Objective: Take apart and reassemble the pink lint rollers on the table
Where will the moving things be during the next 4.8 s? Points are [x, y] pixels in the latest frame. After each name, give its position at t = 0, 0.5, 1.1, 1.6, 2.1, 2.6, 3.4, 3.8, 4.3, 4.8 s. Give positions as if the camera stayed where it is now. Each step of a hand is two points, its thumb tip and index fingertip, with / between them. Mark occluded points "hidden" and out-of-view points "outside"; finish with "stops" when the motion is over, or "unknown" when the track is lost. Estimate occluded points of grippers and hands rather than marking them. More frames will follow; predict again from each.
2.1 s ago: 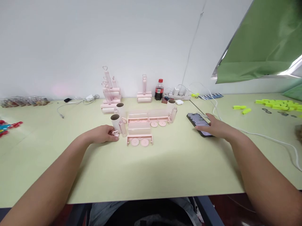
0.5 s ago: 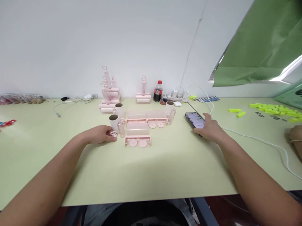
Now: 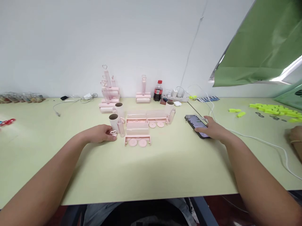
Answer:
right hand: [195, 128]/[204, 117] [197, 125]/[207, 118] [197, 127]/[205, 118] [198, 128]/[204, 118] [196, 123]/[205, 115] [201, 124]/[206, 117] [205, 127]/[208, 116] [207, 131]/[207, 117] [194, 124]/[205, 114] [202, 124]/[208, 117]

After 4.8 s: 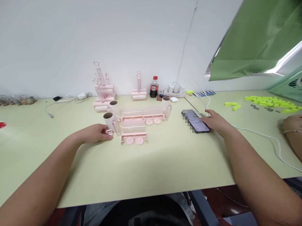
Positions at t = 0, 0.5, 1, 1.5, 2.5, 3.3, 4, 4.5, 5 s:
pink lint roller frame: [139, 94] [139, 94] [139, 94] [139, 94] [139, 94] [139, 94] [139, 94] [139, 80] [206, 78]
white lint roll: [139, 97] [139, 97] [139, 97] [139, 97] [139, 97] [139, 97] [139, 97] [132, 87] [194, 89]
clear plastic roller cover: [139, 97] [139, 97] [139, 97] [139, 97] [139, 97] [139, 97] [139, 97] [131, 90] [165, 114]
translucent pink roller handle: [139, 83] [139, 83] [139, 83] [139, 83] [139, 83] [139, 83] [139, 83] [153, 60] [237, 77]
pink heart-shaped handle cap: hidden hidden hidden hidden hidden hidden [140, 74] [160, 45] [252, 72]
left hand: [112, 139]/[105, 137] [112, 139]/[105, 136] [113, 138]/[104, 136] [112, 139]/[104, 136] [112, 140]/[105, 136] [105, 138]/[93, 135] [110, 159]/[101, 154] [122, 121]/[118, 119] [166, 126]/[160, 113]
right hand: [199, 119]/[204, 111] [199, 121]/[204, 111] [199, 128]/[199, 114] [198, 122]/[196, 114] unknown

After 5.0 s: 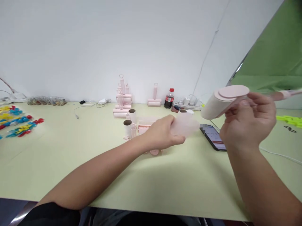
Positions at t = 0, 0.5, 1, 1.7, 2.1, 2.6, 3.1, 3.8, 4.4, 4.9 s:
pink lint roller frame: [232, 95] [205, 113] [180, 122] [180, 159] [183, 166] [186, 155] [173, 157] [174, 154] [176, 153] [182, 149]
white lint roll: [218, 105] [201, 120] [175, 130] [170, 158] [171, 165] [161, 146] [159, 132] [160, 135] [160, 133] [158, 131]
clear plastic roller cover: [186, 127] [180, 138] [177, 138] [173, 136] stops
translucent pink roller handle: [270, 97] [236, 106] [202, 117] hidden hidden hidden hidden [197, 164] [197, 167] [203, 165]
pink heart-shaped handle cap: [290, 94] [255, 97] [217, 110] hidden hidden hidden hidden [210, 173] [212, 179] [220, 178]
round pink end cap: hidden hidden hidden hidden hidden [162, 146] [143, 125] [144, 129] stops
left hand: [186, 139]/[179, 125] [177, 144]/[175, 135] [184, 133]/[175, 120] [173, 168]/[169, 153] [171, 173]/[174, 162] [171, 161]/[169, 147] [158, 131]/[147, 121] [162, 137]/[145, 127] [161, 132]/[148, 128] [158, 127]/[145, 127]
right hand: [238, 103]/[243, 97] [219, 111]/[219, 105] [191, 123]/[192, 116] [173, 165]/[179, 161] [181, 173]/[187, 169] [186, 157]/[190, 157] [173, 146]/[168, 130] [177, 144]/[171, 135] [177, 141]/[170, 130] [184, 141]/[176, 133]

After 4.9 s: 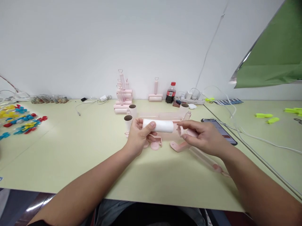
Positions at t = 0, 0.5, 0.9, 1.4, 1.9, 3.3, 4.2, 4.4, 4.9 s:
pink lint roller frame: [183, 144] [183, 140] [183, 139] [194, 140] [206, 136] [216, 135] [205, 154] [196, 153] [173, 134]
white lint roll: [158, 126] [159, 125] [165, 129] [179, 133] [200, 124] [200, 125] [194, 124] stops
translucent pink roller handle: [204, 159] [214, 164] [209, 163] [212, 157] [225, 155] [234, 154] [223, 171] [212, 163] [184, 138]
pink heart-shaped handle cap: [221, 171] [226, 173] [223, 176] [226, 173] [241, 173] [248, 171] [241, 184] [227, 182] [191, 177]
round pink end cap: [142, 125] [143, 125] [148, 130] [160, 136] hidden [168, 149] stops
round pink end cap: [180, 131] [180, 141] [177, 148] stops
left hand: [157, 121]/[144, 123] [158, 122]/[145, 123] [164, 129]/[150, 127] [169, 133]/[159, 134] [174, 162]/[183, 163] [202, 124]/[199, 123] [213, 155]/[206, 158] [208, 153]/[196, 153] [183, 132]/[176, 131]
right hand: [184, 135]/[177, 128] [183, 140]/[174, 127] [179, 142]/[174, 123] [192, 137]/[192, 127] [213, 122]/[213, 116] [209, 117]/[211, 119] [203, 135]/[203, 134] [201, 128]/[196, 122] [182, 145]/[187, 147]

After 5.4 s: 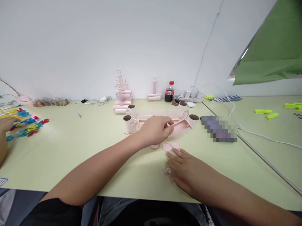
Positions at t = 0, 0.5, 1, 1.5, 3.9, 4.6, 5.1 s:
pink lint roller frame: [177, 127] [186, 133] [186, 144] [180, 140] stops
left hand: [173, 128]/[173, 129] [176, 133]/[175, 134] [175, 143]/[175, 142] [182, 147]/[172, 146] [143, 135]/[144, 140] [116, 112]/[117, 116] [121, 114]/[123, 114]
right hand: [172, 174]/[167, 169] [173, 171]/[166, 160] [174, 172]/[169, 160] [173, 163]/[166, 150] [200, 130]/[206, 134] [203, 133]/[199, 126] [173, 127]/[170, 126]

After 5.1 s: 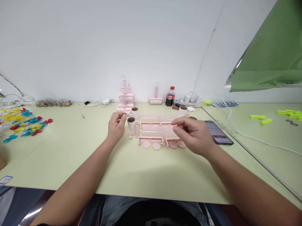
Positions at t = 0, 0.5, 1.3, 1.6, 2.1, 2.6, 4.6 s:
white lint roll: [131, 125] [132, 126] [131, 125] [132, 125] [131, 123] [122, 115] [119, 113]
left hand: [125, 115]/[127, 116] [128, 123]/[131, 118] [133, 126]/[128, 114] [134, 129]/[129, 115] [133, 129]/[128, 115] [127, 120]/[118, 110] [124, 116]/[113, 109]
right hand: [175, 129]/[172, 128] [161, 143]/[158, 144] [163, 144]/[159, 142] [162, 145]/[158, 142] [160, 146]/[156, 143] [159, 147]/[156, 146] [204, 121]/[213, 115]

